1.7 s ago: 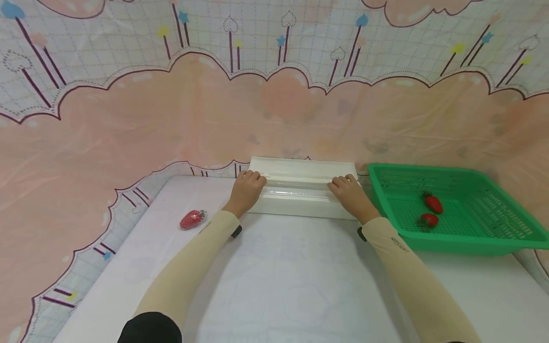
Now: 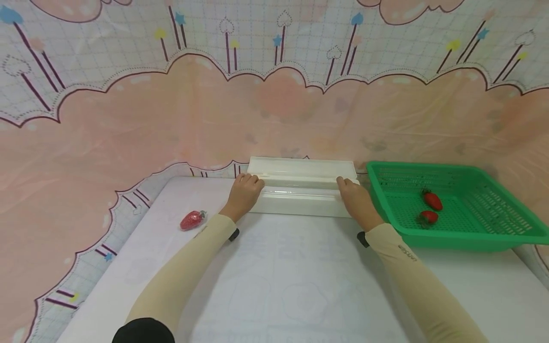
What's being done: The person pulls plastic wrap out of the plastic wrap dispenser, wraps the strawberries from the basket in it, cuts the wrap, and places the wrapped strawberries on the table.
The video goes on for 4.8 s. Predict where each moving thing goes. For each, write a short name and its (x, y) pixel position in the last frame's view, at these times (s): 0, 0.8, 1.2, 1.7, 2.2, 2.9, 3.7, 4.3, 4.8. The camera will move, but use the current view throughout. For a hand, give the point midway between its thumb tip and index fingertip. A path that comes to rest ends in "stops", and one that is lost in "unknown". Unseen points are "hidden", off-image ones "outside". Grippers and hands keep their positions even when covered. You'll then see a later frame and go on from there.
clear plastic wrap sheet: (299, 191) (299, 191) (298, 191) (298, 191) (297, 190) (300, 182) (302, 174) (302, 171) (302, 169)
left hand: (254, 183) (253, 190) (248, 188) (246, 187) (245, 182) (244, 168) (243, 153) (241, 145) (240, 142)
right hand: (337, 185) (339, 185) (339, 189) (337, 193) (341, 186) (344, 169) (349, 155) (351, 147) (353, 142)

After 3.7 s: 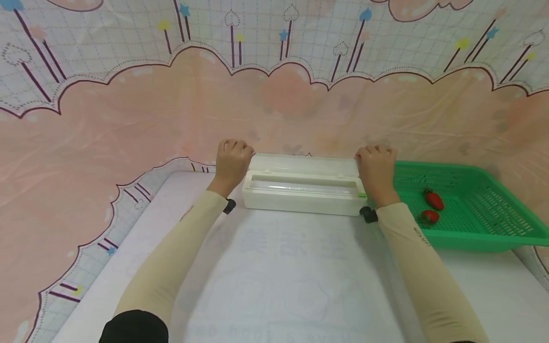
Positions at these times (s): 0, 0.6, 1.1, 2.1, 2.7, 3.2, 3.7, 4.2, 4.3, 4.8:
clear plastic wrap sheet: (305, 171) (305, 168) (305, 166) (303, 197) (300, 225) (300, 229) (299, 230) (301, 232) (302, 232) (306, 232)
left hand: (246, 149) (244, 142) (244, 138) (237, 196) (238, 244) (239, 249) (241, 247) (249, 245) (255, 246) (257, 250)
right hand: (353, 154) (355, 145) (358, 141) (355, 208) (346, 254) (344, 257) (343, 256) (343, 258) (343, 259) (358, 240)

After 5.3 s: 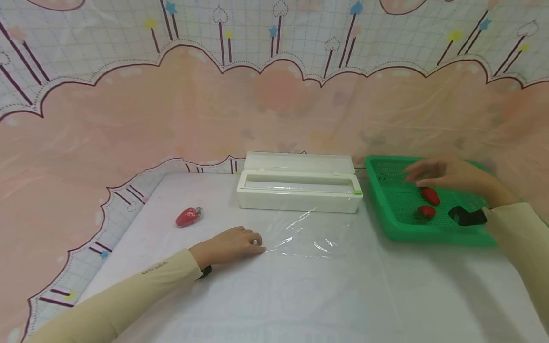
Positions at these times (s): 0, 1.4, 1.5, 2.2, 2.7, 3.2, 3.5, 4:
red strawberry with green leaves: (425, 212) (425, 212) (425, 212) (408, 208) (398, 208) stops
right hand: (404, 180) (429, 200) (431, 204) (409, 197) (395, 200) (384, 203) (382, 205) (382, 213)

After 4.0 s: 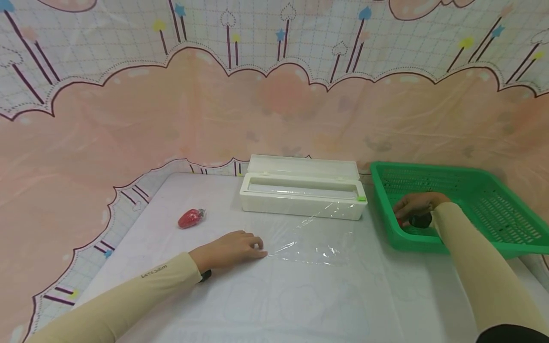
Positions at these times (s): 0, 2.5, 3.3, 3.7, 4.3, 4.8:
red strawberry with green leaves: (401, 219) (409, 190) (335, 228) (311, 237) (299, 242) (298, 244)
right hand: (387, 220) (400, 187) (329, 226) (306, 234) (296, 238) (294, 239)

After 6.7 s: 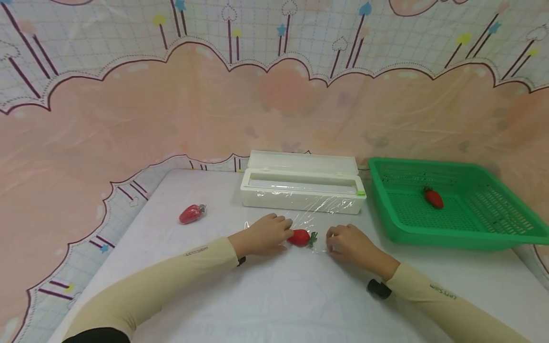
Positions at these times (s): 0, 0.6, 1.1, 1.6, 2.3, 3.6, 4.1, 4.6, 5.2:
red strawberry with green leaves: (300, 237) (301, 232) (300, 230) (301, 228) (303, 235) (300, 231) (302, 227) (302, 223) (301, 220)
clear plastic wrap sheet: (306, 221) (308, 218) (308, 214) (311, 213) (309, 214) (302, 210) (302, 209) stops
left hand: (280, 243) (282, 229) (283, 223) (292, 220) (298, 236) (287, 232) (292, 227) (297, 222) (295, 220)
right hand: (326, 251) (327, 241) (326, 231) (324, 224) (317, 233) (303, 234) (303, 228) (301, 220) (302, 218)

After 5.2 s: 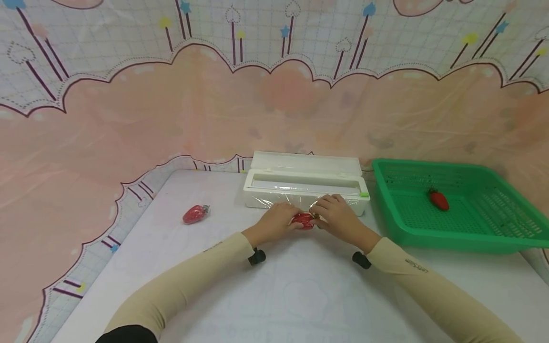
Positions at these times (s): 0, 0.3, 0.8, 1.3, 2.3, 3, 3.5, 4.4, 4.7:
red strawberry with green leaves: (304, 221) (305, 224) (303, 221) (306, 223) (307, 219) (306, 218) (306, 216) (309, 216) (315, 217)
clear plastic wrap sheet: (305, 207) (306, 209) (308, 207) (308, 208) (306, 205) (306, 203) (307, 203) (319, 209) (327, 210)
right hand: (305, 219) (312, 213) (304, 226) (305, 224) (304, 219) (303, 217) (308, 213) (340, 196) (344, 195)

